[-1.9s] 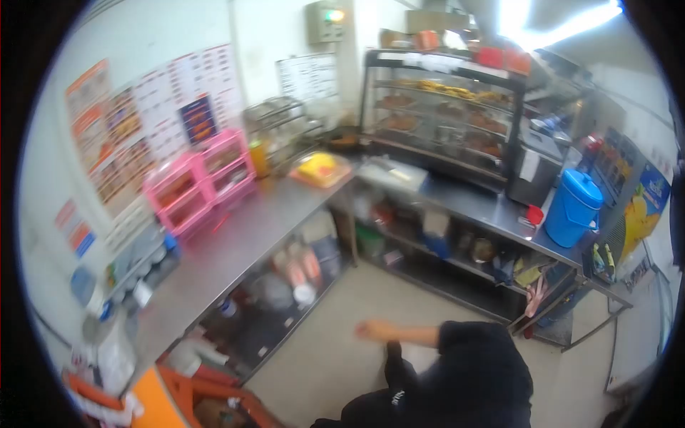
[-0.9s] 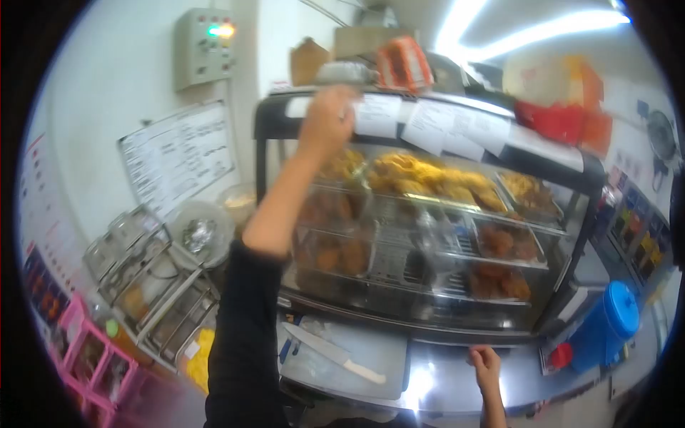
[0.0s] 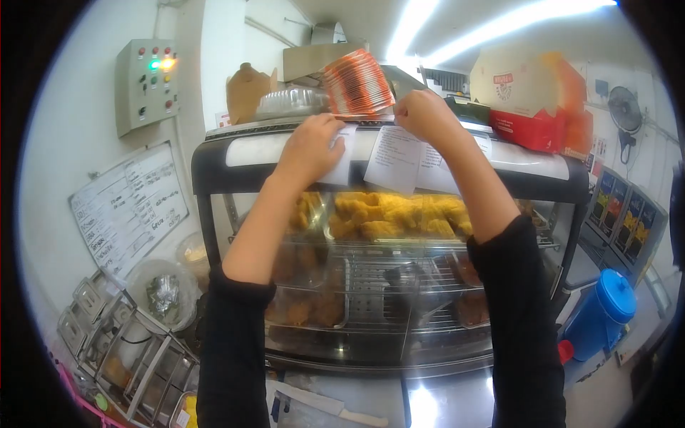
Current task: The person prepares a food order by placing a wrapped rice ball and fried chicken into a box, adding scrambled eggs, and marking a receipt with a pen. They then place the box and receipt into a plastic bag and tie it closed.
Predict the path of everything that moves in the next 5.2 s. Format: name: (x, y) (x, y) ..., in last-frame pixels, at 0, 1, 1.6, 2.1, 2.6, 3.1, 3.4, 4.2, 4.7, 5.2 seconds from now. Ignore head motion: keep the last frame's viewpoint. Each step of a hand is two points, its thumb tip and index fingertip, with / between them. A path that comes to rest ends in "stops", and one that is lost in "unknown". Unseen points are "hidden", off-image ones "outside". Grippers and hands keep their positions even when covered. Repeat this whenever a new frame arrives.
red takeaway box with white lid: (524, 112) (524, 112) (535, 124) (545, 131) (553, 70) (570, 310) (534, 396) (538, 355) stops
grey cooler with hinged lid: (578, 273) (578, 273) (578, 273) (578, 273) (578, 273) (578, 273) (578, 273) (570, 262) (586, 245) (581, 250)
left hand: (338, 139)/(341, 128) (368, 114)/(374, 104) (558, 172)/(571, 125) (553, 158)/(569, 126) (550, 123)/(551, 111) unknown
right hand: (405, 117)/(403, 117) (416, 289)/(415, 285) (565, 118)/(556, 111) (559, 120)/(551, 117) (585, 77)/(582, 71) unknown

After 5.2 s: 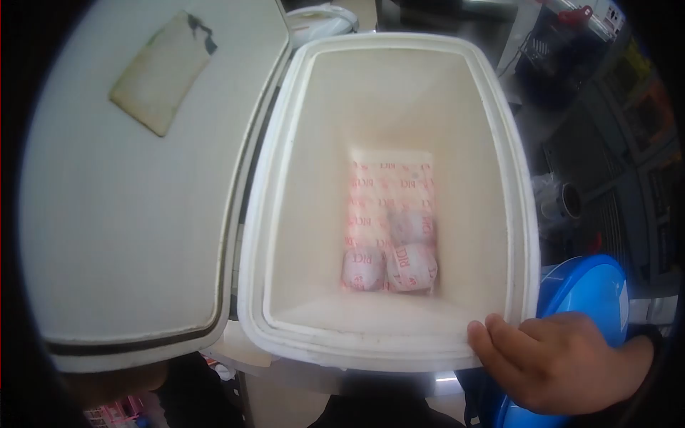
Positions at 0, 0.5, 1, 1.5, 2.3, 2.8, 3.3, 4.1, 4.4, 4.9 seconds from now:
paper-wrapped rice ball: (411, 267) (411, 267) (591, 327) hidden (228, 339) (223, 368) hidden hidden hidden hidden
grey cooler with hinged lid: (353, 193) (303, 181) (317, 194) (375, 161) (427, 172) stops
white paper receipt: (338, 319) (338, 319) (338, 319) (338, 319) (338, 319) (346, 320) (363, 325) (320, 369) (321, 374) (282, 412)
right hand: (498, 364)/(484, 332) (417, 258)/(407, 256) (398, 273)/(384, 242) unknown

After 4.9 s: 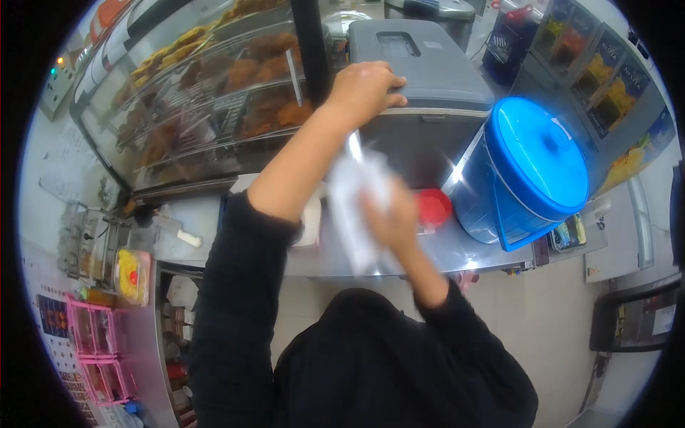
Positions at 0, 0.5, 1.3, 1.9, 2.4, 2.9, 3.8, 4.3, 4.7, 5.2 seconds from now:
red takeaway box with white lid: (305, 219) (305, 219) (305, 219) (305, 219) (305, 219) (305, 219) (278, 208) (275, 205) (271, 209) (224, 213)
paper-wrapped rice ball: hidden hidden hidden hidden hidden hidden (279, 209) (341, 228) stops
white paper receipt: (356, 209) (302, 249) outside outside outside hidden hidden hidden hidden hidden
left hand: (400, 102)/(399, 83) (273, 261)/(264, 236) outside outside outside (160, 423)/(159, 422) (257, 218)/(255, 199) (253, 220)/(253, 202) (253, 225)/(252, 212) (210, 243)/(222, 224)
right hand: (366, 188)/(371, 183) (291, 261)/(293, 258) outside outside outside (218, 404)/(218, 400) (270, 213)/(278, 195) (333, 233)/(336, 211) (277, 228)/(279, 216) (221, 233)/(228, 227)

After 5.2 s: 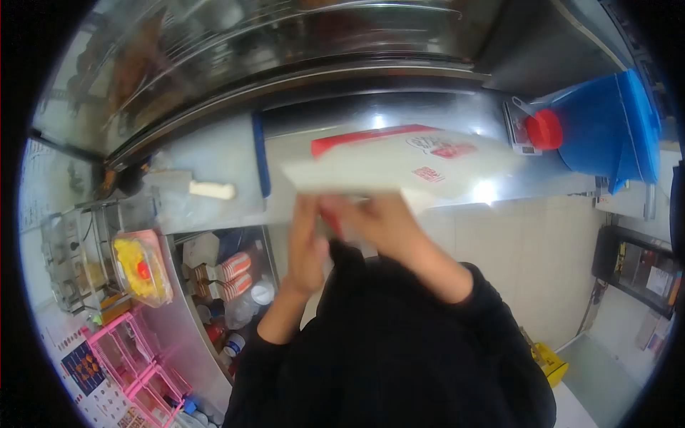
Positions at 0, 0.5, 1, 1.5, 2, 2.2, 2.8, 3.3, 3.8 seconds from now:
red takeaway box with white lid: (380, 171) (306, 314) (306, 317) (340, 171) (333, 160) (332, 158) (339, 159) (348, 157) (322, 185)
paper-wrapped rice ball: (472, 155) (472, 155) (472, 155) (472, 155) (472, 155) (472, 155) (441, 157) (331, 195) (128, 368)
left hand: (315, 233)/(308, 177) (205, 294)/(240, 250) (219, 259)/(282, 245) (307, 171)/(289, 150) (293, 179)/(289, 155) (294, 180)/(290, 157) (299, 179)/(293, 155) (328, 164)/(304, 151) (187, 242)/(186, 226)
right hand: (330, 203)/(329, 183) (378, 379)/(377, 318) (370, 329)/(364, 289) (334, 295)/(332, 278) (340, 190)/(323, 182) (347, 185)/(332, 180) (432, 178)/(425, 140) (338, 209)/(334, 174) unknown

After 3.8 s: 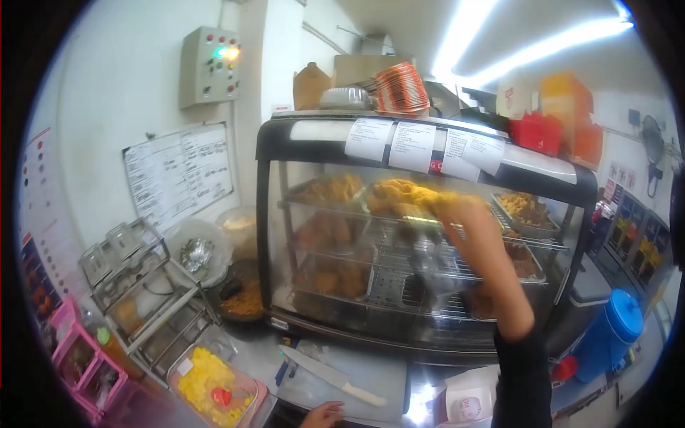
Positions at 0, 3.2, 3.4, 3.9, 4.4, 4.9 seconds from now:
red takeaway box with white lid: (469, 398) (469, 398) (469, 398) (469, 398) (469, 398) (486, 385)
small clear packet of pale yellow sauce: hidden (208, 214) (165, 280) (291, 423) (474, 401) (481, 386)
left hand: (340, 411)/(342, 402) outside (144, 341)/(136, 331) (276, 410)/(284, 404) (445, 411)/(436, 402) (451, 404)/(449, 386)
right hand: (445, 220)/(451, 220) (211, 202)/(214, 207) (163, 262)/(170, 263) (308, 420)/(297, 420) (487, 400)/(486, 395) (480, 407)/(482, 392)

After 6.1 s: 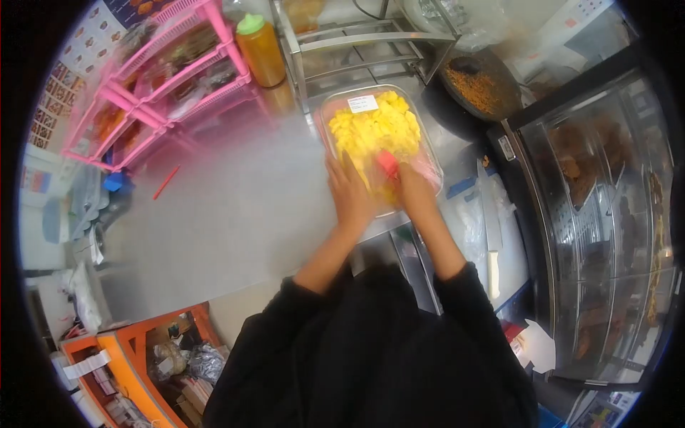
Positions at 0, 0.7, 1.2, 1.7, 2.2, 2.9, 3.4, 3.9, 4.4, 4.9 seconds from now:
red egg scoop: (387, 164) (370, 168) (376, 201) (389, 194) (431, 185) (526, 349) (526, 342) (414, 185) (399, 163) (399, 163)
white-handled kitchen knife: (491, 238) (491, 238) (491, 238) (491, 238) (491, 238) (491, 238) (491, 238) (491, 238) (488, 233) (522, 266)
clear plastic glove: (496, 192) (496, 192) (496, 192) (496, 192) (496, 192) (496, 192) hidden hidden hidden (508, 210)
left hand: (374, 188)/(344, 150) (360, 196)/(337, 154) (354, 179)/(340, 160) (384, 217)/(361, 182) (402, 213)/(381, 170) (505, 340)/(513, 327) (510, 344)/(515, 333) (394, 234)/(389, 231) (481, 256)/(482, 245) (520, 232)/(518, 225)
right hand: (397, 178)/(400, 174) (394, 183)/(388, 179) (394, 206)/(389, 206) (403, 195)/(397, 199) (451, 196)/(442, 202) (523, 366)/(523, 362) (520, 360)/(520, 356) (445, 214)/(441, 205) (488, 270)/(500, 268) (526, 289)/(536, 285)

